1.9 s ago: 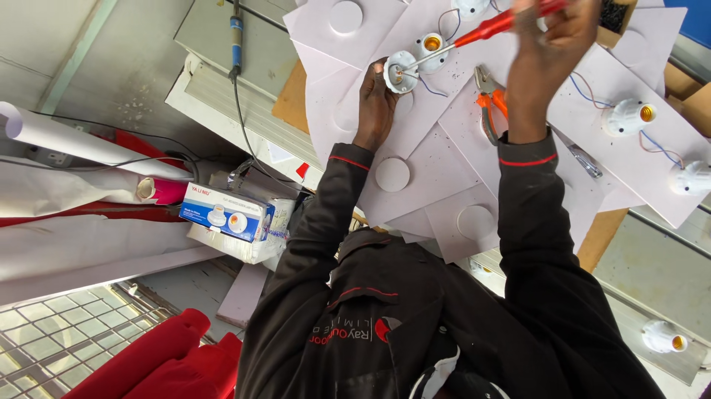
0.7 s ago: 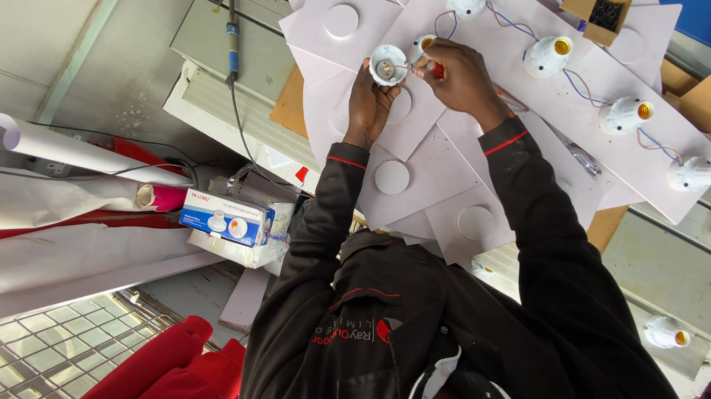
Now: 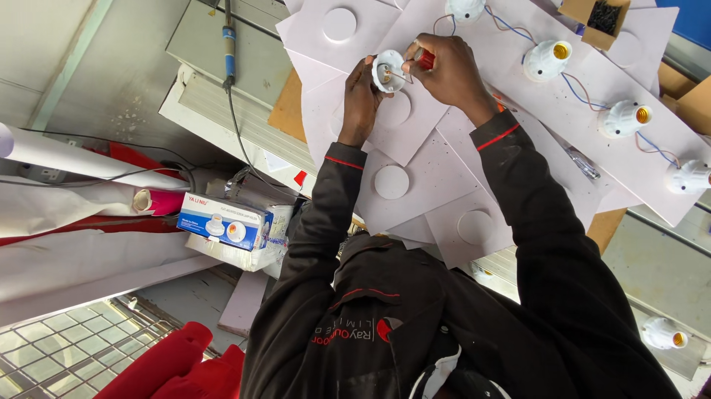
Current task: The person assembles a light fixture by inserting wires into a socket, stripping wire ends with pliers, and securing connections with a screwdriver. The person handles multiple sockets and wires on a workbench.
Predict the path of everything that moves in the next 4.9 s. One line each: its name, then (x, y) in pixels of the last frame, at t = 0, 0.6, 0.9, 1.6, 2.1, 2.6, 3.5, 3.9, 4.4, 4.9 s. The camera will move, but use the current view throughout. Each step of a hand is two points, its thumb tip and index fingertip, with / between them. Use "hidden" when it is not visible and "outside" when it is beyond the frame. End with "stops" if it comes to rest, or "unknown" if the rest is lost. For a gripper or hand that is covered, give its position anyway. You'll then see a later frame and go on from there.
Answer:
white light bulb socket: (389, 71) (392, 86) (391, 87) (382, 75) stops
red-handled screwdriver: (425, 60) (421, 60) (425, 60) (416, 79) (408, 81) (408, 81) (408, 77) (435, 63) (447, 65) (441, 65)
short blue and brown wire pair: (400, 75) (398, 60) (399, 60) (393, 77) (389, 79) (390, 79) (391, 78) (399, 85) stops
left hand: (370, 59)/(385, 60) (388, 54)/(392, 49) (388, 55)/(391, 62) (372, 52)/(376, 57) (372, 55)/(376, 60) (370, 53)/(376, 62) (368, 58)/(370, 63) stops
right hand: (408, 66)/(410, 63) (406, 63)/(409, 58) (407, 63)/(411, 59) (402, 83)/(403, 84) (398, 86)/(397, 85) (401, 85)/(398, 85) (394, 84)/(403, 75) (420, 67)/(416, 57) (496, 32)/(485, 31) (483, 35)/(474, 33)

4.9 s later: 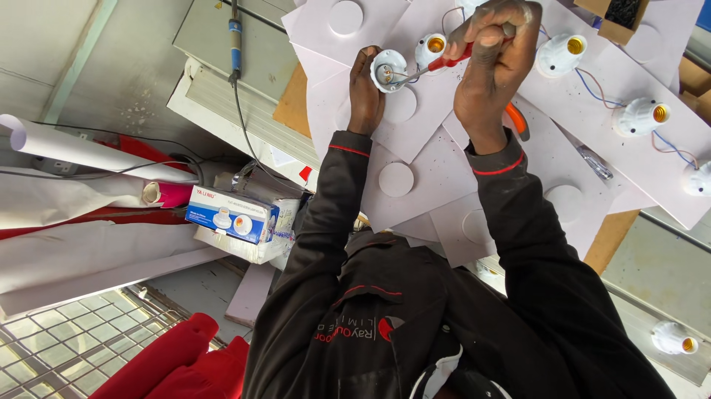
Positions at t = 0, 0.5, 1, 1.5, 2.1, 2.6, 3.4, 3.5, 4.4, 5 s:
red-handled screwdriver: (447, 60) (445, 59) (441, 71) (433, 81) (434, 79) (420, 83) (410, 87) (412, 91) (402, 98) (395, 101)
left hand: (373, 51)/(379, 56) (361, 51)/(388, 50) (390, 92)/(398, 54) (391, 89)/(393, 55) (390, 83)/(386, 54) stops
right hand: (491, 29)/(483, 26) (481, 37)/(474, 34) (469, 59)/(464, 54) (445, 90)/(454, 78) (434, 85)/(468, 61) (417, 89)/(446, 65) (423, 91)/(430, 53) (410, 99)/(426, 65) (404, 118)/(419, 83) (405, 111)/(410, 79)

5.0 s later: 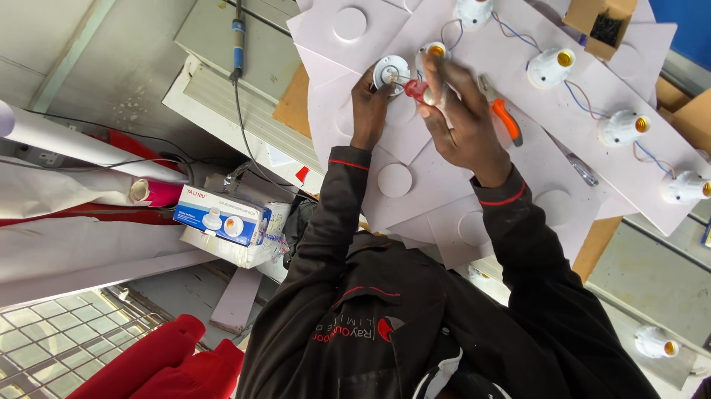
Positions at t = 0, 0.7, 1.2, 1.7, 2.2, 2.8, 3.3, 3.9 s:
red-handled screwdriver: (414, 89) (419, 97) (419, 97) (418, 100) (423, 98) (419, 102) (541, 71) (522, 104)
left hand: (392, 85)/(391, 59) (392, 85)/(393, 61) (390, 86)/(391, 61) (391, 83)/(390, 58) (391, 84)/(392, 60) (392, 85)/(391, 61) (390, 87)/(387, 59) (380, 65)/(388, 65)
right hand: (416, 104)/(425, 72) (423, 102)/(430, 87) (431, 107)/(438, 82) (424, 114)/(430, 87) (427, 111)/(435, 94) (432, 110)/(431, 92) (565, 77)/(581, 83) (441, 100)/(434, 82)

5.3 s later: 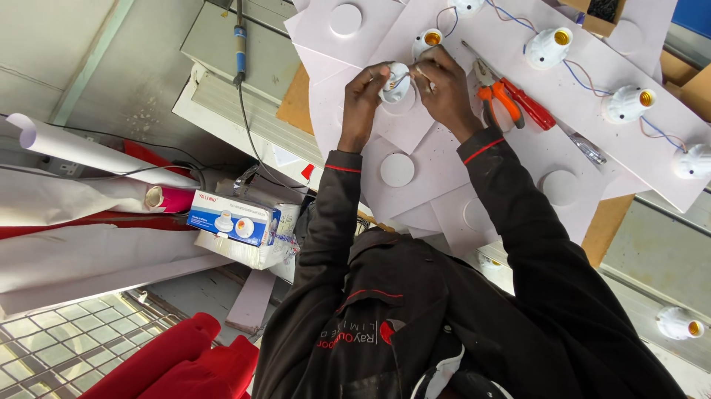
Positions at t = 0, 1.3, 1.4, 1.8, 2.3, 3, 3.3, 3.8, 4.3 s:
white light bulb socket: (394, 83) (401, 98) (402, 98) (400, 93) (400, 95) (399, 86) (382, 65) (401, 79) (400, 78)
red-handled screwdriver: (512, 90) (512, 90) (512, 90) (512, 90) (512, 90) (512, 90) (516, 87) (504, 88) (458, 108)
left hand: (384, 69)/(394, 68) (414, 109)/(400, 84) (414, 107)/(400, 84) (413, 108)/(395, 80) (410, 108)/(393, 80) (418, 100)/(395, 71) (396, 62)/(387, 64) (393, 58)/(412, 68) (391, 59)/(403, 64)
right hand: (415, 68)/(413, 70) (416, 89)/(409, 76) (415, 88)/(409, 76) (417, 87)/(411, 75) (416, 88)/(413, 78) (424, 86)/(420, 75) (509, 89)/(505, 78) (527, 107)/(515, 81) (474, 120)/(469, 106)

